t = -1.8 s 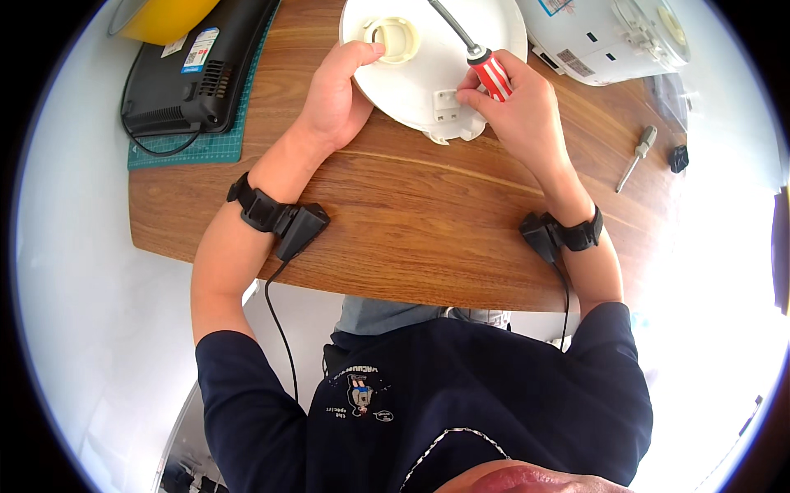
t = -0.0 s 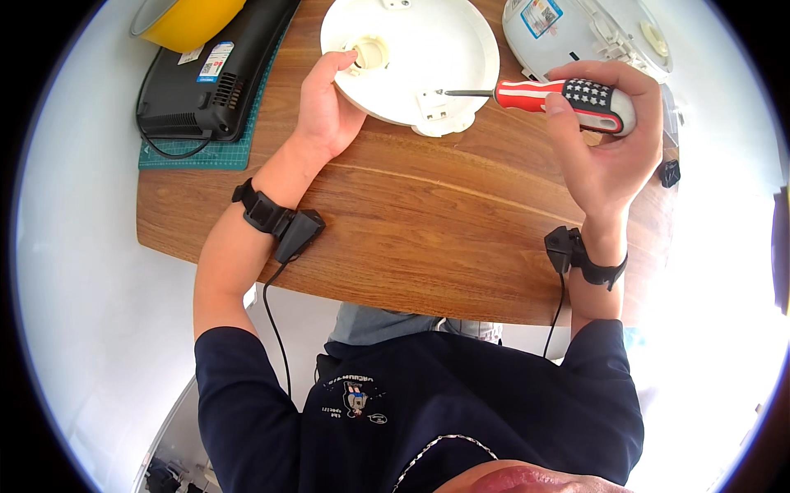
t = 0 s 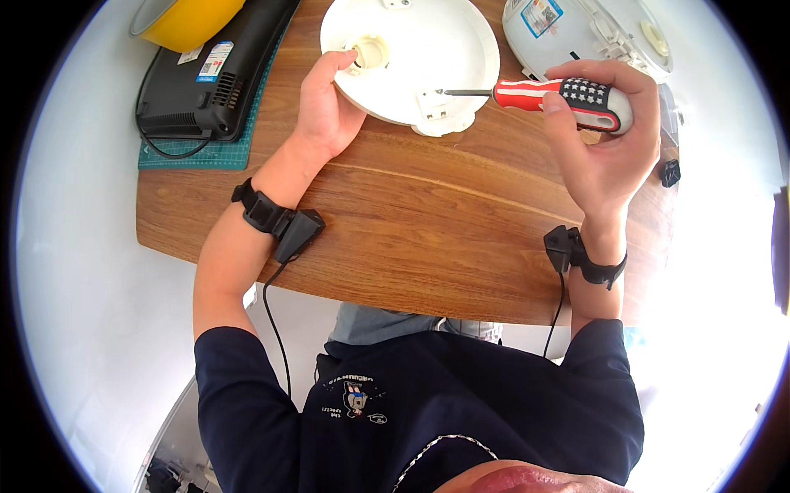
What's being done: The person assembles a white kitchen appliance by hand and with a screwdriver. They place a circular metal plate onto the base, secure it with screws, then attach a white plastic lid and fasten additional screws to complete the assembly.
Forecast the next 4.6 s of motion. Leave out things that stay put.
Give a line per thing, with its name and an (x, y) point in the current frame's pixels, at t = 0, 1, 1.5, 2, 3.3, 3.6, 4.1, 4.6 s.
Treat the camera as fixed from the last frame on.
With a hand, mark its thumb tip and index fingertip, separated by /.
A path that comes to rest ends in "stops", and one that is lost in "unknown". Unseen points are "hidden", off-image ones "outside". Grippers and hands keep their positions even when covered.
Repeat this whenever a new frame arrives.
stars-and-stripes handled screwdriver: (528, 95) (516, 100) (517, 95) (503, 113) (507, 111) stops
right hand: (552, 95)/(583, 67) (532, 102)/(564, 76) (534, 96)/(566, 70) (532, 137)/(538, 90) (526, 119)/(547, 65) (533, 108)/(551, 61) (526, 110)/(550, 51) (529, 108)/(546, 71)

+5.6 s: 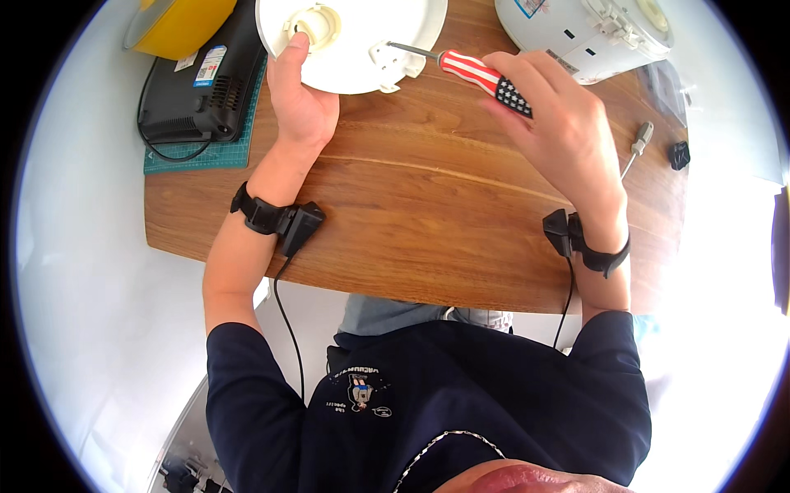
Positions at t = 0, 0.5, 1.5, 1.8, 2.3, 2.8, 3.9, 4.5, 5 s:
white round plastic lid: (353, 30) (362, 24) (357, 21) (353, 21) (365, 18) (342, 13) (332, 14) outside (358, 5)
stars-and-stripes handled screwdriver: (467, 69) (467, 72) (456, 74) (454, 72) (462, 77) (453, 56) (450, 46) (467, 49) hidden
left hand: (295, 37)/(310, 6) (365, 57)/(354, 16) (349, 61)/(358, 37) (349, 63)/(354, 34) (358, 63)/(366, 38) (342, 62)/(332, 13) (344, 64)/(330, 18) (330, 60)/(307, 14) (331, 63)/(333, 23)
right hand: (491, 102)/(496, 66) (488, 101)/(490, 68) (475, 78)/(459, 91) (458, 89)/(461, 58) (476, 69)/(449, 77) (471, 76)/(469, 43) (482, 67)/(488, 47) (522, 50)/(496, 61) (739, 114)/(731, 79)

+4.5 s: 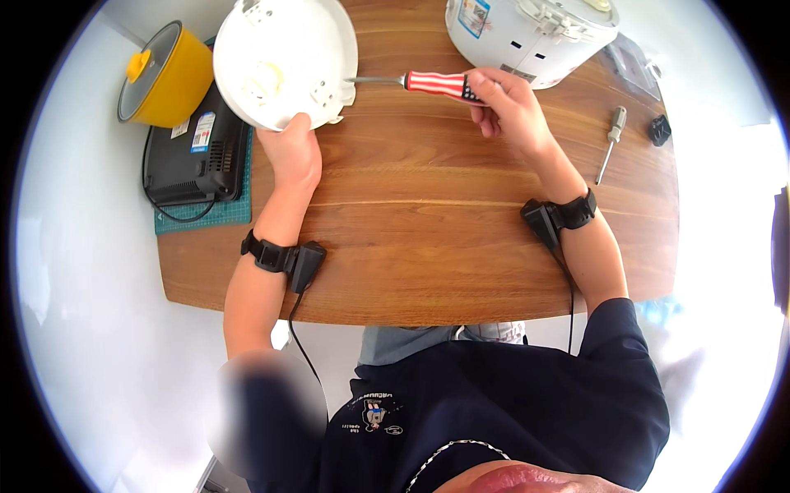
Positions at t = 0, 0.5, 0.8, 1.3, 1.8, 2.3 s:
white round plastic lid: (286, 59) (323, 59) (338, 63) (344, 67) (352, 66) (355, 69)
stars-and-stripes handled screwdriver: (426, 83) (708, 50) (632, 54) (579, 53) (603, 55) (684, 60)
left hand: (307, 116)/(280, 76) (309, 118)/(305, 79) (311, 121)/(312, 80) (315, 123)/(316, 80) (325, 118)/(332, 78) (328, 116)/(336, 76)
right hand: (474, 71)/(455, 87) (697, 66)/(681, 32) (612, 55)/(612, 54) (568, 54)/(578, 55) (581, 54)/(586, 55) (644, 28)/(662, 38)

